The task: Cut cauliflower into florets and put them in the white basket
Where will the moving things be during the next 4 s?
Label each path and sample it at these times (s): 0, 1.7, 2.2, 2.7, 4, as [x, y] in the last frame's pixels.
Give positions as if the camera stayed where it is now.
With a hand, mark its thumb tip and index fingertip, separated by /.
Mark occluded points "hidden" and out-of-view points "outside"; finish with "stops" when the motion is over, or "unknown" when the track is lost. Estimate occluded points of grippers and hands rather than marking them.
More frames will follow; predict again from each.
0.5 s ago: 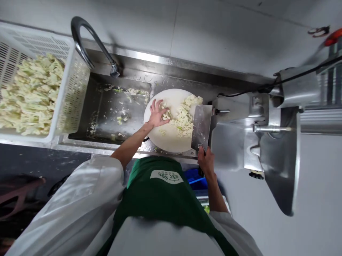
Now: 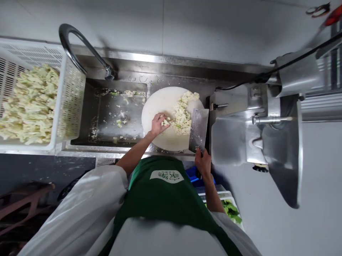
steel cleaver: [198, 132] [185, 136] [168, 138] [171, 132] [169, 133]
handful of cauliflower florets: [166, 122] [141, 112] hidden hidden hidden
left hand: [170, 125]/[168, 119] [146, 110]/[145, 108] unknown
right hand: [198, 149]/[196, 152] [191, 154]/[190, 157] [176, 147]/[177, 150] [180, 148]/[179, 148] [179, 151]/[179, 153]

